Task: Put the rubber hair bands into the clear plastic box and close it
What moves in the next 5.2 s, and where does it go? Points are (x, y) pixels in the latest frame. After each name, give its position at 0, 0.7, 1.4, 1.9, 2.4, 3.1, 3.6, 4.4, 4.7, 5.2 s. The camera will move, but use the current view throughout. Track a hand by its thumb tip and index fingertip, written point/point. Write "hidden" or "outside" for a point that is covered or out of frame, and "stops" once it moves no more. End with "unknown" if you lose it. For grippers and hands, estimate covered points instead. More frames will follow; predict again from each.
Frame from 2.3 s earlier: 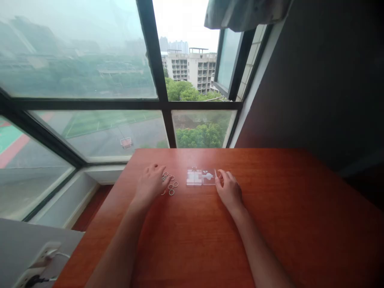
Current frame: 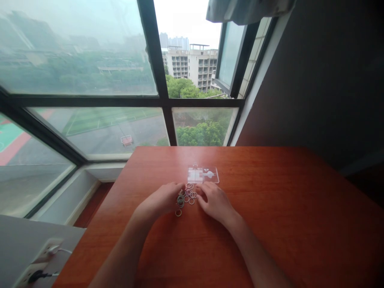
bunch of pastel hair bands: (187, 197) (198, 203) stops
left hand: (176, 205)/(183, 198) (195, 199)/(201, 197) (190, 189)/(191, 186) (188, 192)/(190, 190) (197, 209)/(198, 201) (191, 200)/(192, 199) (192, 198)/(192, 198) (201, 191)/(201, 194) (198, 190)/(198, 191) (183, 176)/(184, 176)
right hand: (199, 195)/(195, 190) (203, 197)/(199, 195) (213, 187)/(210, 186) (208, 191)/(205, 190) (207, 203)/(202, 200) (210, 197)/(207, 194) (213, 199)/(212, 202) (206, 189)/(206, 192) (205, 189)/(205, 190) (208, 192)/(207, 194)

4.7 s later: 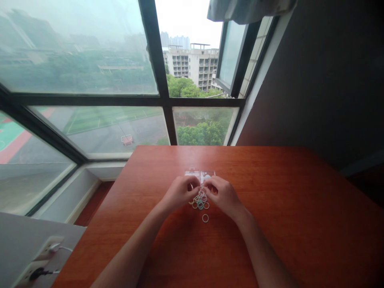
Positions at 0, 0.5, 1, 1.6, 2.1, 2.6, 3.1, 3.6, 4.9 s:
left hand: (198, 189)/(198, 190) (183, 175)/(184, 176) (186, 176)/(187, 175) (204, 187)/(203, 189) (194, 179)/(193, 181) (185, 173)/(186, 173) (194, 180)/(196, 182) (197, 184)/(197, 187) (203, 188)/(202, 189)
right hand: (205, 188)/(206, 190) (208, 191)/(207, 193) (206, 198)/(206, 199) (206, 186)/(206, 188) (206, 186)/(206, 189) (204, 192)/(204, 194) (205, 187)/(205, 189) stops

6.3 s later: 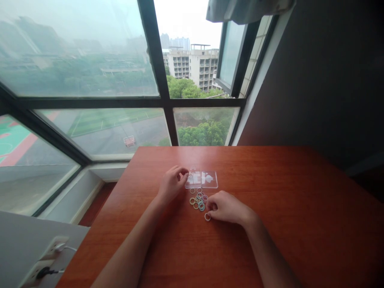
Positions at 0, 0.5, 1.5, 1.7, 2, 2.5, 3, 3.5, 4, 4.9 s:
cream hair band: (208, 217) (208, 190) hidden hidden hidden hidden hidden hidden hidden hidden
left hand: (187, 174)/(188, 175) (193, 177)/(194, 178) (186, 175)/(187, 176) (185, 176)/(187, 177) (186, 177)/(188, 177) (186, 179)/(190, 178) (187, 181)/(191, 178) (200, 185)/(201, 186) (202, 188)/(204, 189) (186, 175)/(187, 175)
right hand: (212, 214)/(211, 217) (210, 190)/(209, 191) (207, 193)/(200, 192) (207, 194)/(200, 192) (213, 193)/(208, 195) (213, 193)/(214, 194) (214, 194)/(214, 195) (210, 187)/(210, 188) (207, 188)/(207, 187) (210, 190)/(209, 192)

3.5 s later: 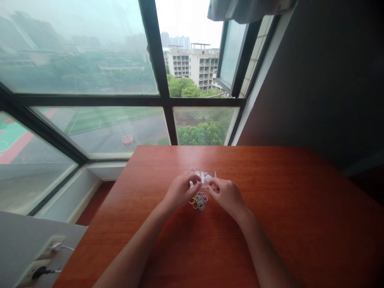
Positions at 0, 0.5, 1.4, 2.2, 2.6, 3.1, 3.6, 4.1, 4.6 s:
pink hair band: (205, 198) (205, 198) (205, 198) (205, 197) (206, 195) (204, 187) hidden hidden hidden
left hand: (199, 184)/(200, 185) (202, 188)/(203, 189) (185, 174)/(187, 175) (188, 177)/(190, 178) (190, 180)/(192, 180) (201, 189)/(203, 190) (192, 174)/(192, 175) (190, 176)/(191, 176) (199, 183)/(201, 184)
right hand: (209, 186)/(209, 187) (206, 187)/(206, 187) (210, 189)/(208, 191) (208, 197)/(208, 199) (208, 194)/(209, 196) (207, 187)/(206, 187) (208, 192)/(208, 195) (208, 199)/(207, 201) (209, 188)/(208, 189)

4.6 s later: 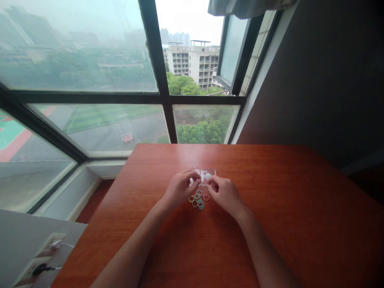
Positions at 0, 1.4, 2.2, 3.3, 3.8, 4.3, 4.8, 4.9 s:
peach hair band: (206, 197) (204, 198) (204, 185) hidden hidden hidden hidden hidden
pink hair band: hidden hidden hidden (202, 195) (205, 192) (204, 185) hidden hidden
left hand: (199, 181)/(200, 182) (191, 175)/(192, 175) (202, 185)/(203, 187) (190, 173)/(191, 174) (193, 176)/(195, 177) (201, 185)/(202, 187) (193, 172)/(193, 173) (193, 172)/(193, 173)
right hand: (208, 186)/(208, 187) (209, 196)/(208, 198) (208, 185)/(207, 185) (207, 193)/(207, 195) (208, 190)/(208, 192) (207, 185)/(206, 184) (207, 187)/(205, 187) (207, 187)/(205, 187)

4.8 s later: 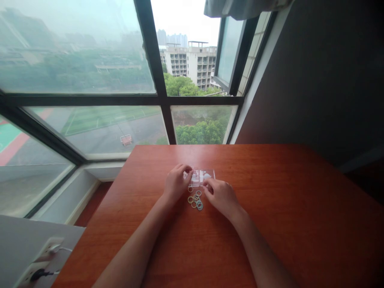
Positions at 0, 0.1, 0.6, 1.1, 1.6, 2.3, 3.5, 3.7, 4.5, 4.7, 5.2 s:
left hand: (192, 173)/(192, 173) (192, 173)/(192, 173) (186, 176)/(188, 177) (188, 187)/(189, 190) (188, 199)/(189, 201) (188, 196)/(188, 200) (188, 195)/(189, 197) (187, 195)/(189, 197) (197, 189)/(198, 192) (197, 189)/(197, 192) (182, 181)/(184, 183)
right hand: (206, 188)/(204, 187) (206, 188)/(204, 188) (207, 189)/(205, 190) (203, 196)/(200, 195) (204, 195)/(205, 199) (205, 193)/(206, 197) (206, 196)/(205, 197) (206, 197)/(204, 197) (203, 189)/(202, 189) (204, 189)/(202, 188) (203, 205)/(203, 204)

